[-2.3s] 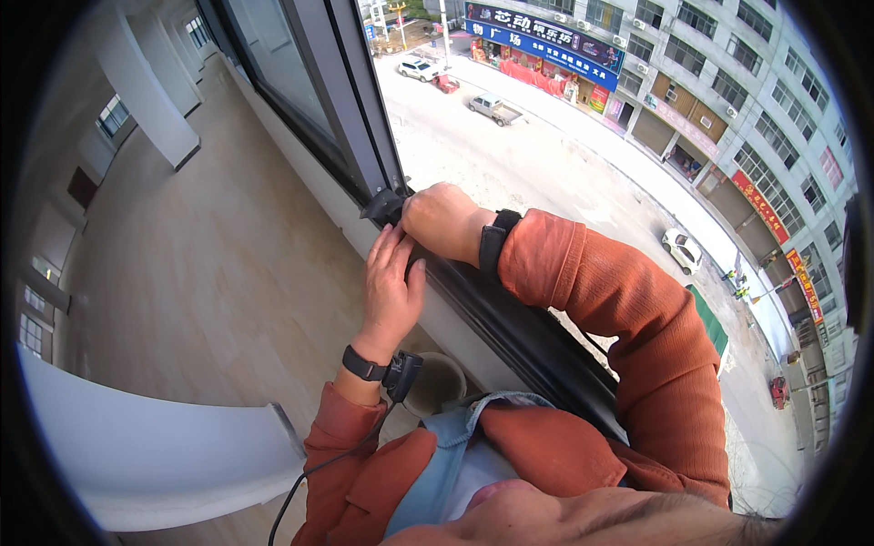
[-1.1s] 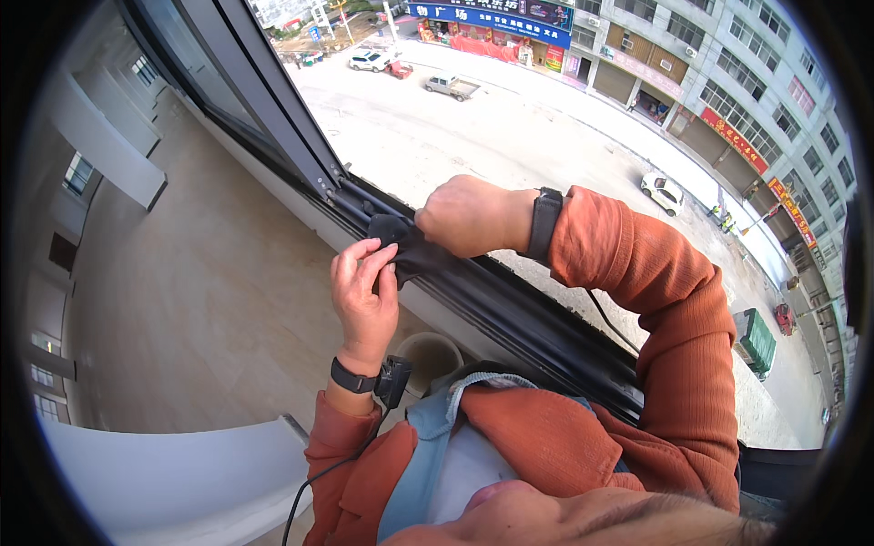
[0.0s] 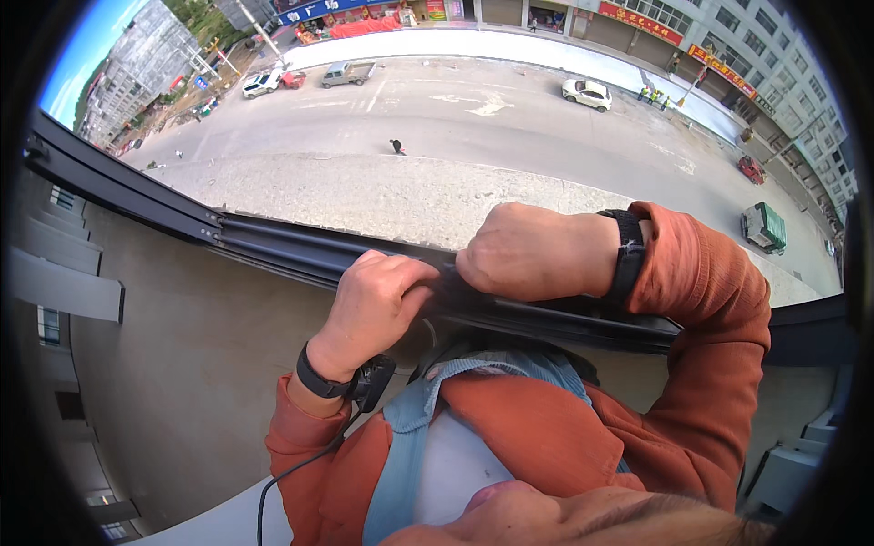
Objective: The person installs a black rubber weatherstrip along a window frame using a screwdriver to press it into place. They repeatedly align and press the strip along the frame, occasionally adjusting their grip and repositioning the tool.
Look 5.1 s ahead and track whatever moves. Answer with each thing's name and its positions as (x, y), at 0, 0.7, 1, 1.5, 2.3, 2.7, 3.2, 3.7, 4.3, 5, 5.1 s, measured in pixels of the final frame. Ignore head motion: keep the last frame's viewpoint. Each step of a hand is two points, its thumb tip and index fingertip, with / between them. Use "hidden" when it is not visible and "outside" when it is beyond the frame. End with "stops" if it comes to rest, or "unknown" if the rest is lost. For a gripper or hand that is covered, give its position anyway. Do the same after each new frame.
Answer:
black cloth: (440, 284) (612, 298) (657, 304) (688, 297) (748, 293) (750, 292) (754, 287) (751, 281) stops
black-handled screwdriver: hidden (709, 284) (756, 306) (771, 323) (762, 330) (758, 311) hidden hidden hidden hidden hidden
left hand: (428, 291)/(436, 277) (587, 295)/(600, 289) (633, 299)/(648, 294) (674, 290)/(684, 287) (739, 285)/(752, 280) (741, 281)/(753, 280) (739, 283)/(743, 282) (740, 276)/(743, 277) (749, 279)/(748, 277) (751, 272)/(752, 270) (751, 272)/(752, 271)
right hand: (492, 279)/(497, 265) (724, 301)/(726, 288) (757, 324)/(764, 305) (767, 336)/(776, 320) (761, 341)/(767, 328) (757, 318)/(761, 309) (761, 306)/(762, 303) (759, 298)/(759, 295) (758, 293)/(758, 291) stops

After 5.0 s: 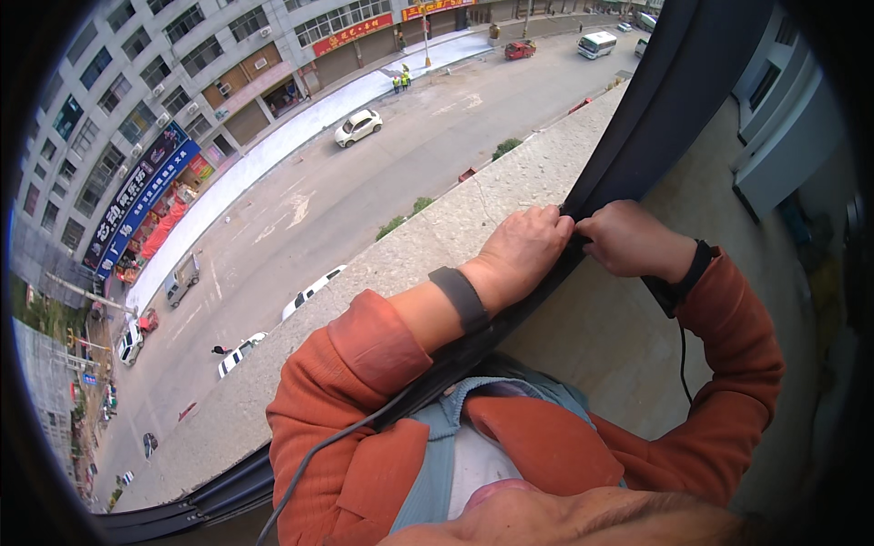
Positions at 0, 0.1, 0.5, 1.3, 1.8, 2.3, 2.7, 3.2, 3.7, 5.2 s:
black cloth: (574, 235) (573, 234) (566, 227) (560, 229) (534, 247) (511, 268) (505, 273) (471, 296) (340, 264) (302, 217)
black-handled screwdriver: hidden hidden hidden hidden hidden hidden hidden hidden (372, 248) (330, 176)
left hand: (556, 238)/(555, 230) (555, 238)/(556, 230) (547, 236)/(550, 227) (539, 241)/(538, 236) (515, 255)/(514, 247) (488, 268)/(515, 236) (484, 273)/(501, 243) (448, 305)/(466, 270) (330, 279)/(340, 232) (270, 236)/(277, 233)
right hand: (590, 248)/(598, 248) (588, 250)/(596, 247) (584, 237)/(592, 240) (570, 238)/(581, 234) (547, 254)/(557, 244) (526, 267)/(539, 256) (520, 273)/(534, 260) (487, 298)/(499, 283) (367, 263)/(392, 250) (322, 194)/(326, 194)

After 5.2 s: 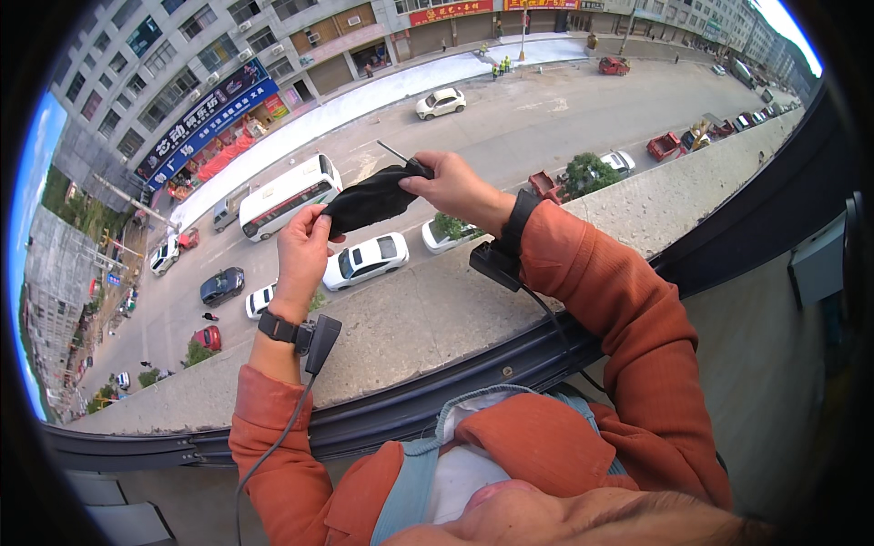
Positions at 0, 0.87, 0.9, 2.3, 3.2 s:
black cloth: (369, 202) (353, 214) (350, 214) (382, 205) (392, 184)
black-handled screwdriver: (411, 164) (383, 191) (384, 190) (423, 141) (427, 115)
left hand: (327, 215)/(336, 212) (342, 212)/(350, 199) (337, 211)/(346, 198) (360, 232)/(355, 210) (330, 221)/(330, 219)
right hand: (397, 182)/(402, 182) (388, 222)/(388, 203) (389, 221)/(390, 203) (424, 159)/(423, 145) (433, 147)/(429, 140)

